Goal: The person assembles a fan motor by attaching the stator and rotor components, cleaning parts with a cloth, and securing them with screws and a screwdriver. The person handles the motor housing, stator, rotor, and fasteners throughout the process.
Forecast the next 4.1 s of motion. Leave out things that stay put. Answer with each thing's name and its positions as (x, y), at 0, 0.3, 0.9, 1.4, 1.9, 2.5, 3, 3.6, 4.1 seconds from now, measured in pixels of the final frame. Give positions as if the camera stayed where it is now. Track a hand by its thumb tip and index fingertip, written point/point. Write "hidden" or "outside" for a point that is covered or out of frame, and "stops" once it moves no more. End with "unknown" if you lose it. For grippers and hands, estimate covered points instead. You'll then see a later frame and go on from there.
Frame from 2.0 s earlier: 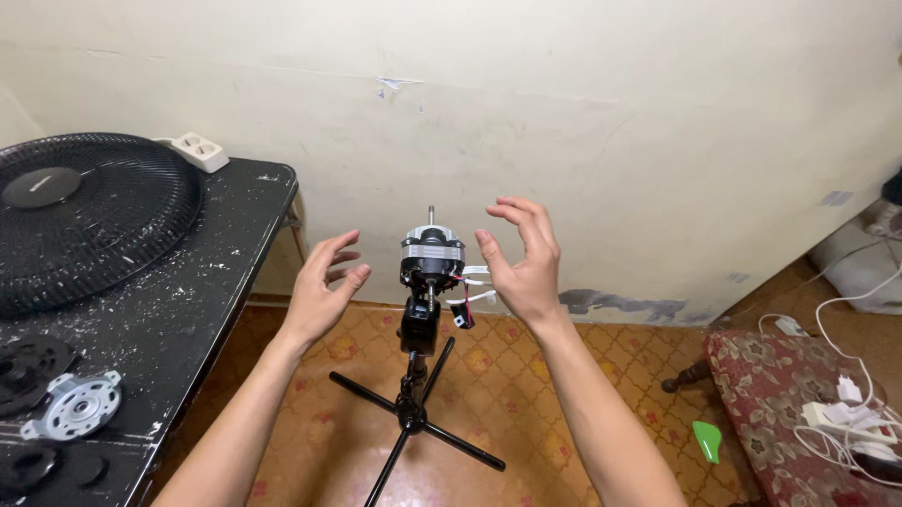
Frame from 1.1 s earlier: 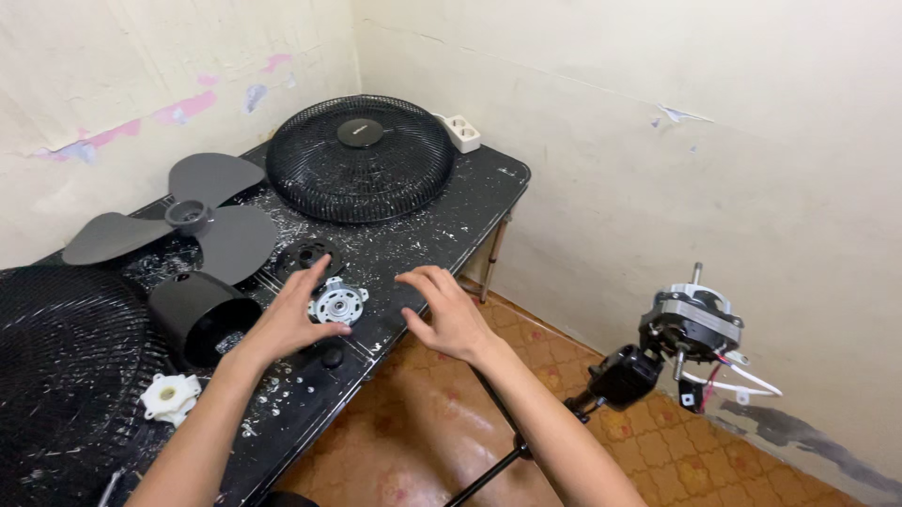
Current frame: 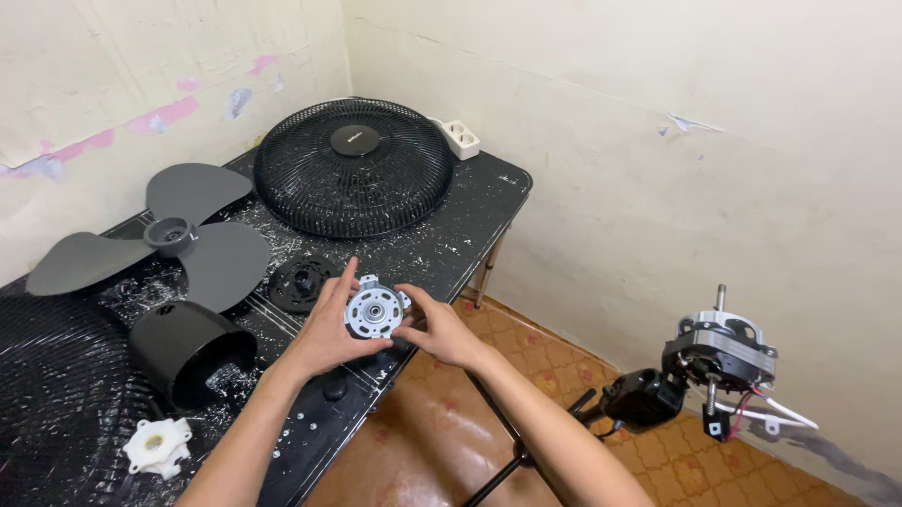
silver metal motor end cover: (374, 311) (419, 324) (517, 344) (694, 396) (717, 428) (709, 428) (692, 440) (698, 470) (729, 450)
left hand: (388, 346)/(352, 256) (422, 362)/(417, 280) (497, 397)/(534, 273) (692, 460)/(649, 301) (636, 378)/(682, 353) (627, 376)/(678, 355) (611, 337)/(702, 368) (682, 351)/(782, 383) (670, 348)/(752, 375)
right hand: (396, 335)/(396, 287) (484, 376)/(477, 298) (588, 426)/(582, 366) (746, 420)/(705, 362) (795, 462)/(749, 396) (786, 454)/(733, 393) outside/(736, 471) outside/(661, 497) outside/(759, 483)

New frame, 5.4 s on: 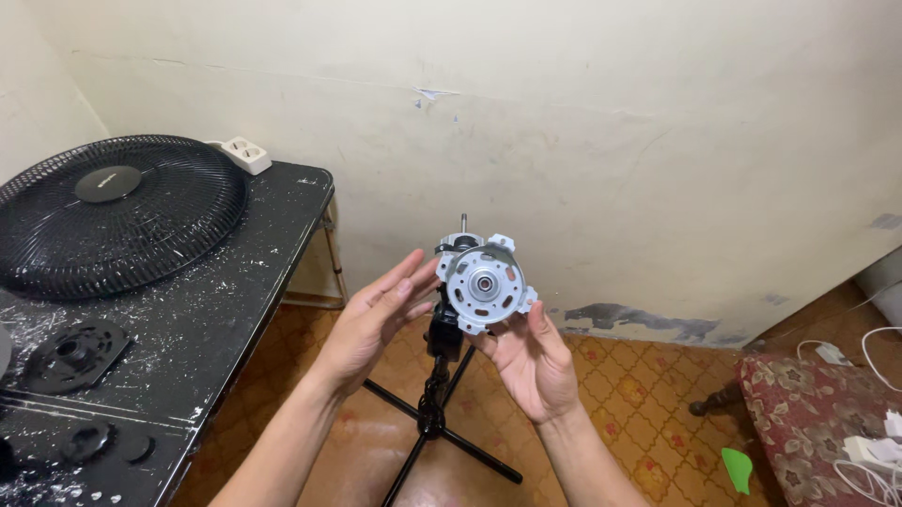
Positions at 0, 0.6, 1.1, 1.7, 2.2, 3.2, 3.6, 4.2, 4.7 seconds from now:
silver metal motor end cover: (485, 284) (385, 291) (214, 347) (87, 413) (147, 371) (495, 299) (519, 313) (513, 318) (496, 318)
green checked cloth: hidden hidden outside outside outside (470, 290) (504, 294) (432, 245) (451, 320)
left hand: (405, 281)/(420, 252) (188, 361)/(202, 355) outside outside outside (465, 344)/(478, 306) (496, 349)/(515, 301) (426, 269)/(433, 249) (454, 293)/(477, 313)
right hand: (542, 303)/(503, 280) (446, 290)/(401, 275) (283, 323)/(231, 324) (157, 372)/(102, 391) (210, 345)/(165, 344) (524, 323)/(486, 295) (539, 350)/(526, 304) (575, 328)/(528, 297) (551, 324)/(513, 293)

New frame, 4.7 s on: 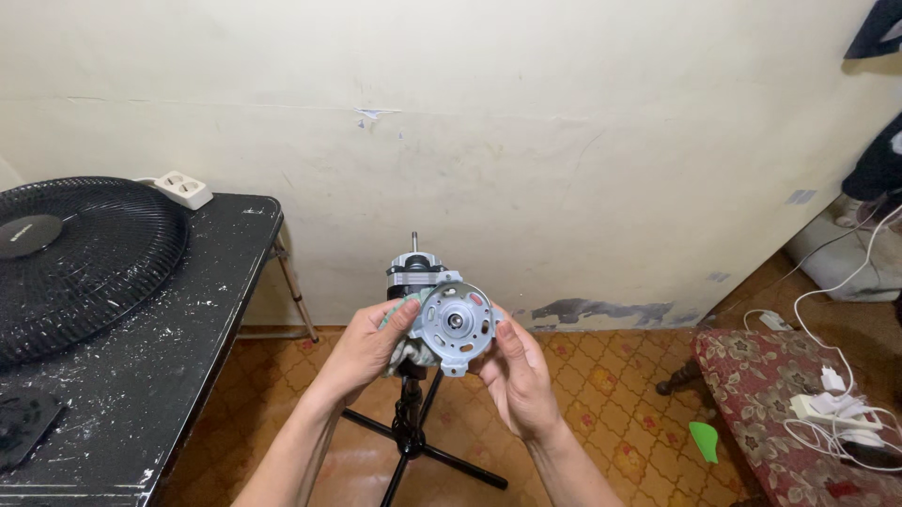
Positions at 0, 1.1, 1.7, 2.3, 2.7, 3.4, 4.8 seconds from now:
silver metal motor end cover: (455, 323) (453, 310) (432, 325) (455, 328) (449, 321) (441, 355) (415, 335)
green checked cloth: (410, 331) (283, 296) (127, 381) (120, 397) stops
left hand: (411, 304)/(437, 320) (267, 321)/(278, 292) (143, 398)/(135, 380) (309, 329)/(315, 313) (441, 351)/(448, 314) (413, 366)/(430, 317) (402, 353)/(383, 307)
right hand: (507, 321)/(468, 296) (490, 337)/(479, 298) (469, 353)/(456, 311) (468, 372)/(482, 313) (440, 378)/(446, 333) (440, 404)/(463, 318) (433, 345)/(437, 325)

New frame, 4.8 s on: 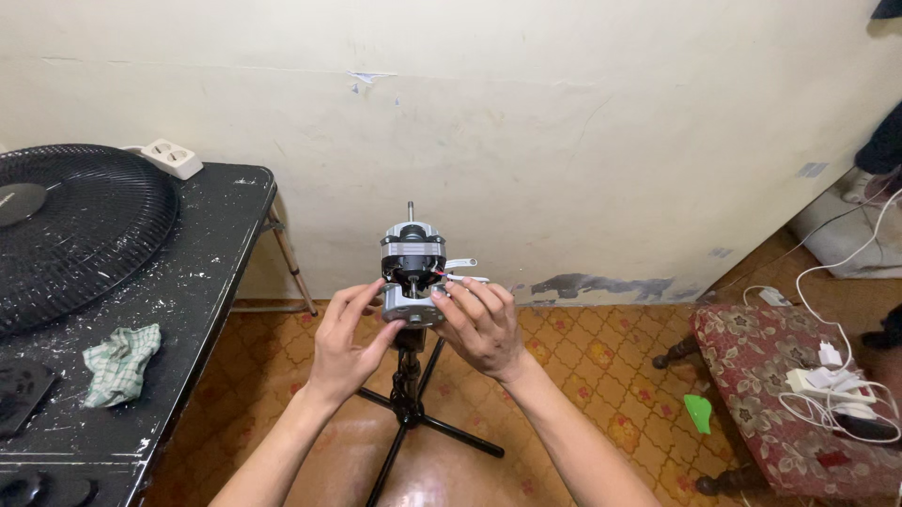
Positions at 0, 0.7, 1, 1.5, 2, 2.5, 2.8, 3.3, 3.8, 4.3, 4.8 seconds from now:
silver metal motor end cover: (413, 306) (411, 294) (410, 294) (417, 280) (426, 275) (451, 263) (457, 260) (455, 262) (453, 260) (451, 260) (446, 273)
left hand: (400, 323)/(381, 278) (396, 309)/(381, 269) (393, 310)/(377, 266) (416, 299)/(398, 217) (424, 294)/(398, 231) (425, 287)/(388, 225) (414, 298)/(395, 238) (437, 283)/(409, 229) (435, 285)/(405, 227) (435, 290)/(404, 227) (421, 294)/(404, 216)
right hand: (431, 316)/(435, 295) (430, 305)/(435, 275) (426, 309)/(434, 275) (437, 303)/(442, 267) (441, 306)/(451, 257) (448, 295)/(469, 239) (462, 286)/(470, 231) (458, 290)/(464, 233) (460, 290)/(461, 232) (453, 293)/(456, 235) (431, 310)/(457, 251)

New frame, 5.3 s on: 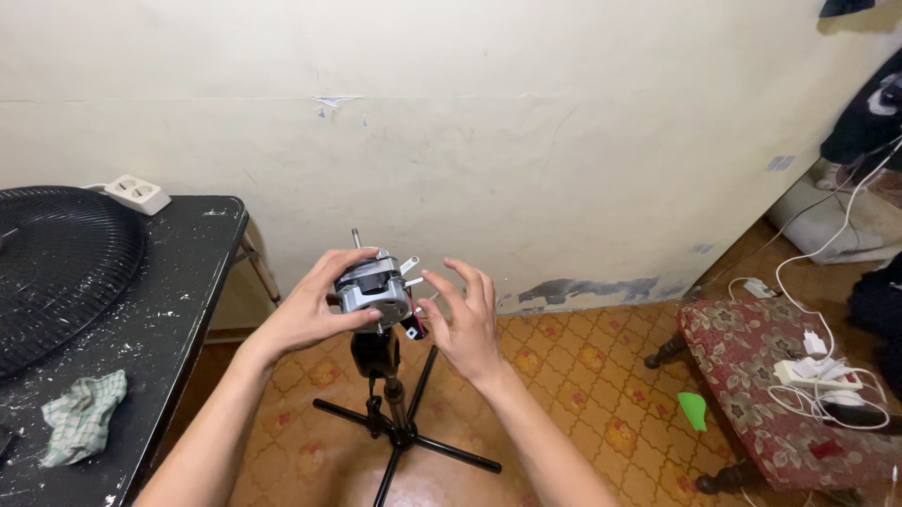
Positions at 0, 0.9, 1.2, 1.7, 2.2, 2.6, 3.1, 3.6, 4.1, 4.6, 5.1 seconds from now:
silver metal motor end cover: (375, 303) (364, 301) (343, 289) (342, 279) (351, 281) (361, 281) (378, 285) (397, 292) (401, 296) (415, 289) (418, 285)
fan motor with shaft and wires: (366, 276) (371, 272) (361, 273) (365, 271) (374, 274) (383, 269) (392, 263) (395, 268) (393, 274) (400, 272) (396, 280)
left hand: (377, 318)/(375, 254) (362, 308)/(334, 248) (363, 303)/(318, 266) (350, 288)/(332, 258) (362, 293)/(345, 260) (382, 296)/(347, 258) (398, 292)/(355, 249) (391, 314)/(363, 252) (395, 313)/(374, 255) (416, 323)/(380, 263) (390, 321)/(400, 233)
right hand: (423, 303)/(430, 274) (397, 311)/(405, 298) (373, 318)/(380, 308) (370, 313)/(376, 307) (368, 333)/(373, 326) (408, 315)/(420, 281) (404, 307)/(426, 250) (417, 310)/(426, 253) (420, 331)/(440, 303) (386, 311)/(425, 260) (404, 320)/(419, 256)

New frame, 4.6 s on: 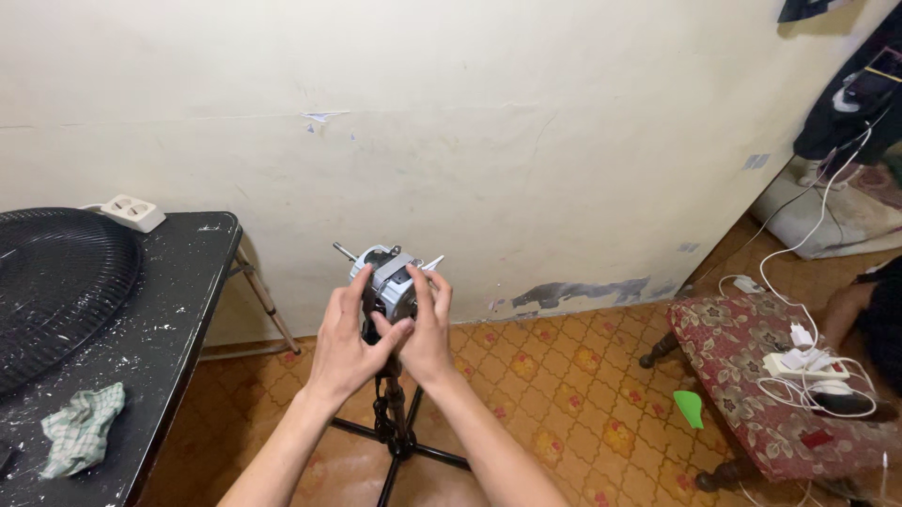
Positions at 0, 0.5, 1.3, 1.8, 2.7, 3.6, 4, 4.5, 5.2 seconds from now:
left hand: (403, 325)/(366, 269) (378, 325)/(385, 239) (386, 338)/(381, 249) (390, 337)/(380, 254) (397, 334)/(384, 250) (389, 333)/(379, 255) (385, 340)/(377, 240) (385, 344)/(382, 250) (380, 328)/(379, 257)
right hand: (374, 316)/(410, 265) (392, 324)/(404, 261) (400, 331)/(386, 259) (402, 330)/(384, 263) (403, 332)/(384, 264) (401, 341)/(398, 254) (390, 328)/(385, 250) (390, 328)/(383, 248) (390, 321)/(396, 257)

